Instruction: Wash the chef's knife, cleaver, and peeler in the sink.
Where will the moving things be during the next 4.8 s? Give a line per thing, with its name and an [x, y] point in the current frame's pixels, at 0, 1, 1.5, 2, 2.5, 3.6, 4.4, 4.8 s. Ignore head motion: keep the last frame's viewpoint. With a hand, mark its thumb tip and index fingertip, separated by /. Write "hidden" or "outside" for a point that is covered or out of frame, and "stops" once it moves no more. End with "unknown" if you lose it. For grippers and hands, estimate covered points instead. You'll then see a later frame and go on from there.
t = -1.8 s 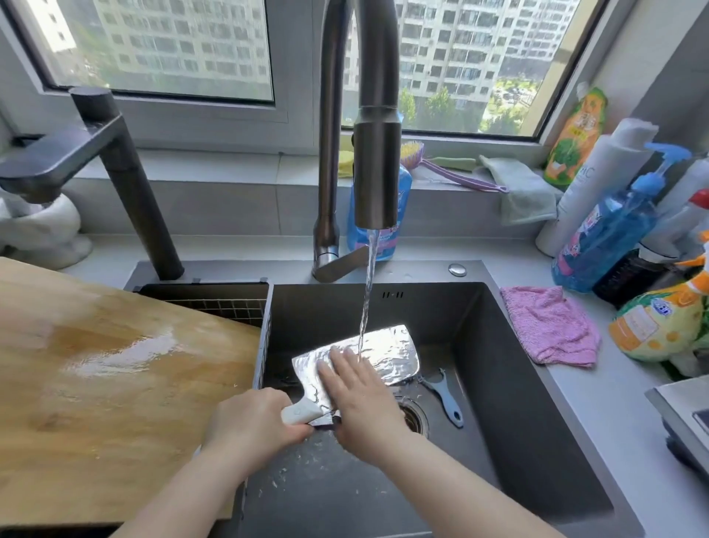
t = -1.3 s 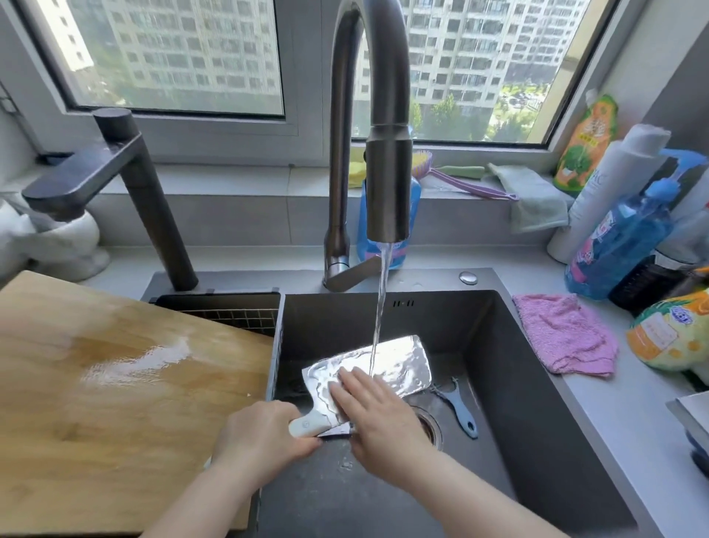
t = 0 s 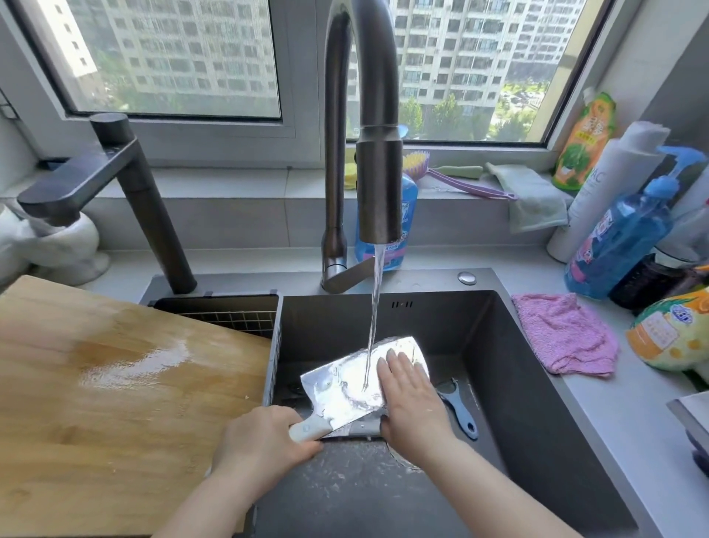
large white-handled cleaver: [341, 394] [352, 376] [345, 382] [268, 399] [170, 400] [248, 414] [235, 413] [235, 413]
smaller white-handled cleaver: [360, 428] [360, 428] [360, 428] [360, 428] [360, 428] [360, 428] [349, 415] [348, 425]
left hand: [332, 427]/[303, 435] [339, 431]/[321, 406] [329, 421]/[311, 400] [235, 458]/[223, 462] [129, 471]/[108, 501] [254, 474]/[233, 478] [296, 455]/[286, 410] [296, 470]/[287, 409]
right hand: [380, 402]/[374, 341] [351, 500]/[329, 408] [378, 407]/[386, 399] [276, 415]/[266, 417] [245, 374]/[237, 377] [294, 427]/[286, 417] [385, 432]/[373, 407] [376, 431]/[369, 419]

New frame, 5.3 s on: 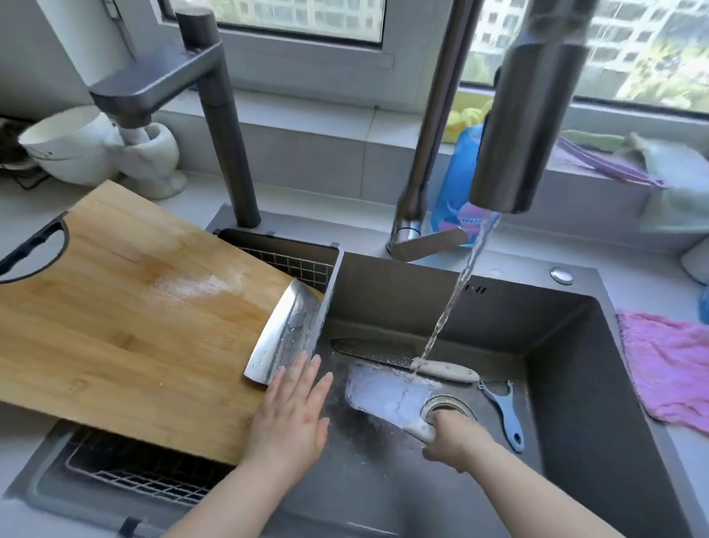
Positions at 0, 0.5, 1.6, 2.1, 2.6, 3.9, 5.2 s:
smaller white-handled cleaver: [399, 405] [435, 402] [431, 404] [443, 394] [437, 401] [416, 384] [401, 372]
left hand: [322, 417]/[322, 392] [394, 432]/[413, 362] [392, 485]/[425, 384] [407, 448]/[432, 363] [391, 384]/[401, 323] [422, 409]/[416, 432] [381, 399]/[358, 402]
right hand: [429, 443]/[434, 443] [475, 467]/[495, 465] [459, 452]/[483, 464] [462, 444]/[485, 455] [468, 455]/[489, 464] [411, 469]/[397, 433] [409, 446]/[404, 373]

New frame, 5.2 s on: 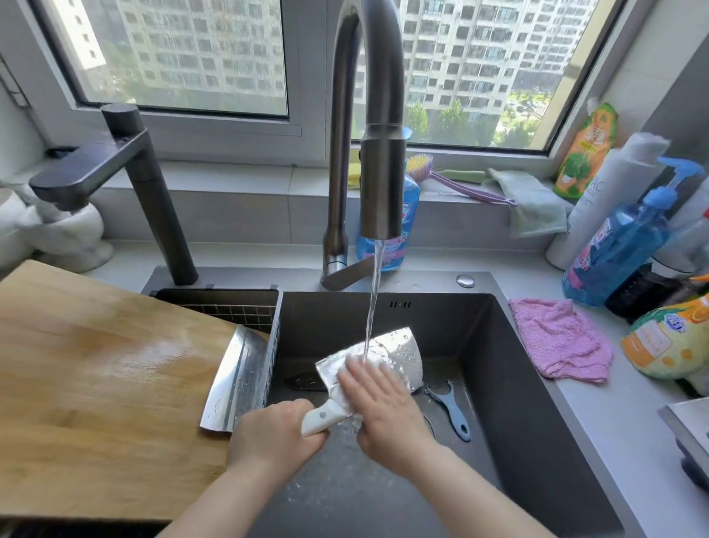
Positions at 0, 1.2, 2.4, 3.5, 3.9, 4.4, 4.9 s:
smaller white-handled cleaver: [346, 383] [348, 389] [339, 392] [247, 378] [208, 382] [231, 392] [235, 392]
left hand: [332, 410]/[313, 418] [327, 416]/[315, 415] [321, 419]/[302, 421] [234, 435]/[233, 432] [206, 431]/[207, 449] [230, 421]/[228, 429] [238, 421]/[218, 416]
right hand: [364, 448]/[351, 386] [394, 463]/[376, 389] [381, 472]/[352, 393] [257, 379]/[248, 379] [260, 367]/[260, 364] [268, 375]/[253, 379] [268, 387]/[254, 389]

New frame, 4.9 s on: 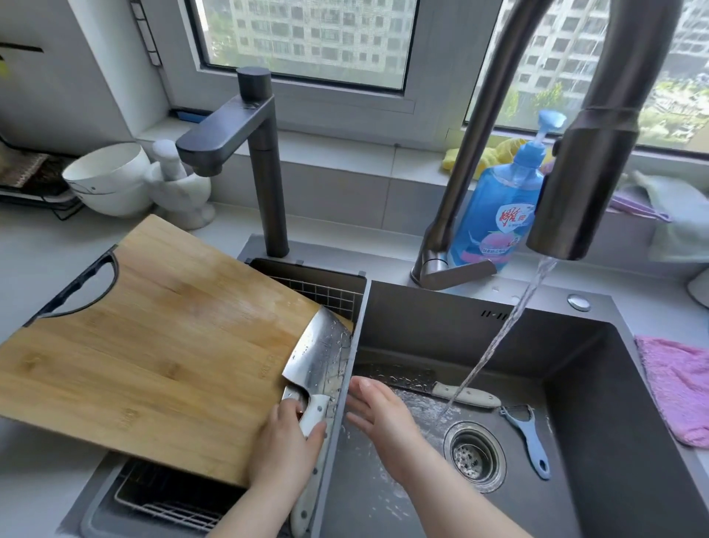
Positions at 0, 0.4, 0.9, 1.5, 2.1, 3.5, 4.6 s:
white-handled chef's knife: [430, 388] [430, 388] [477, 376] [466, 381] [559, 459] [627, 472] [659, 495]
left hand: [321, 409]/[300, 397] [382, 410]/[366, 373] [379, 431]/[369, 387] [378, 423]/[364, 393] [387, 446]/[384, 396] [445, 527]/[463, 438] [430, 416]/[432, 355]
right hand: [356, 382]/[342, 381] [458, 453]/[448, 450] [475, 412]/[473, 388] [456, 426]/[458, 405] [497, 467]/[509, 472] [528, 476]/[515, 455] [533, 484]/[524, 471]

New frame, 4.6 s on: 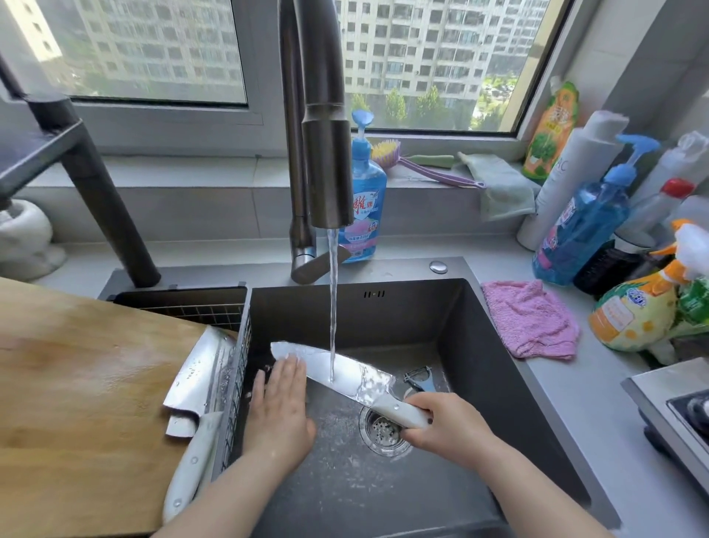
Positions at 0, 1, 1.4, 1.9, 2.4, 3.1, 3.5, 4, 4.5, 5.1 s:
white-handled chef's knife: [360, 384] [335, 347] [341, 365] [342, 363] [320, 383] [309, 382] [307, 382] [330, 391] [326, 389] [314, 384]
left hand: [314, 397]/[302, 341] [363, 389]/[371, 392] [346, 385]/[346, 395] [317, 399]/[305, 380] [295, 403]/[291, 385] [293, 406]/[286, 386] [297, 406]/[290, 385] [308, 410]/[303, 389] [305, 410]/[299, 390] [299, 415]/[291, 393]
right hand: [401, 426]/[394, 418] [351, 407]/[372, 398] [356, 383]/[359, 365] [365, 363]/[358, 359] [346, 466]/[352, 384] [344, 477]/[321, 393] [329, 481]/[318, 396] [361, 440]/[357, 366] [378, 415]/[387, 349] [337, 490]/[312, 418]

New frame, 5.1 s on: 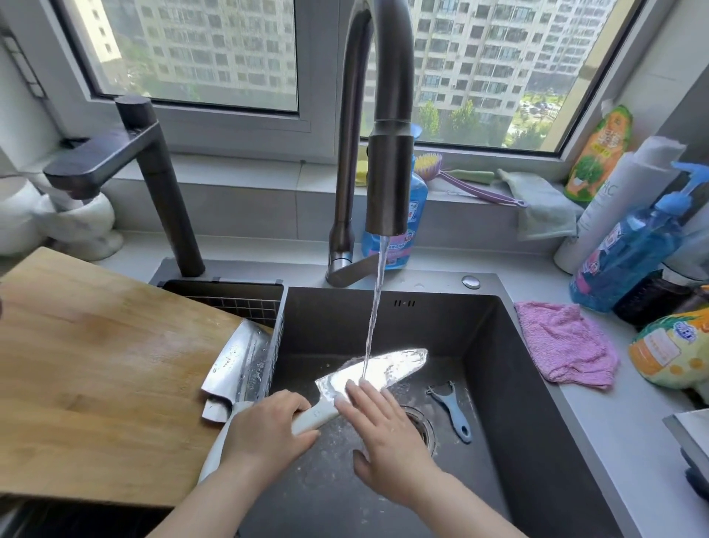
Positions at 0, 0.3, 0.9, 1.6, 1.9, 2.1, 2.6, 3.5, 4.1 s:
white-handled chef's knife: [343, 385] [304, 384] [215, 381] [241, 386] stops
light blue peeler: [453, 410] [453, 410] [453, 410] [453, 410] [453, 410] [453, 410] [449, 404] [423, 408] [354, 368]
left hand: [329, 413]/[322, 391] [286, 416]/[269, 404] [194, 432]/[189, 410] [241, 420]/[230, 400] [227, 412]/[236, 397] [277, 391]/[276, 364] [305, 384]/[297, 343] [293, 419]/[289, 381] [354, 389]/[351, 399]
right hand: [360, 491]/[339, 418] [379, 401]/[382, 354] [239, 440]/[249, 398] [247, 445]/[245, 407] [267, 442]/[263, 411] [331, 427]/[318, 413] [447, 418]/[448, 406] [423, 408]/[418, 402] [348, 370]/[341, 369]

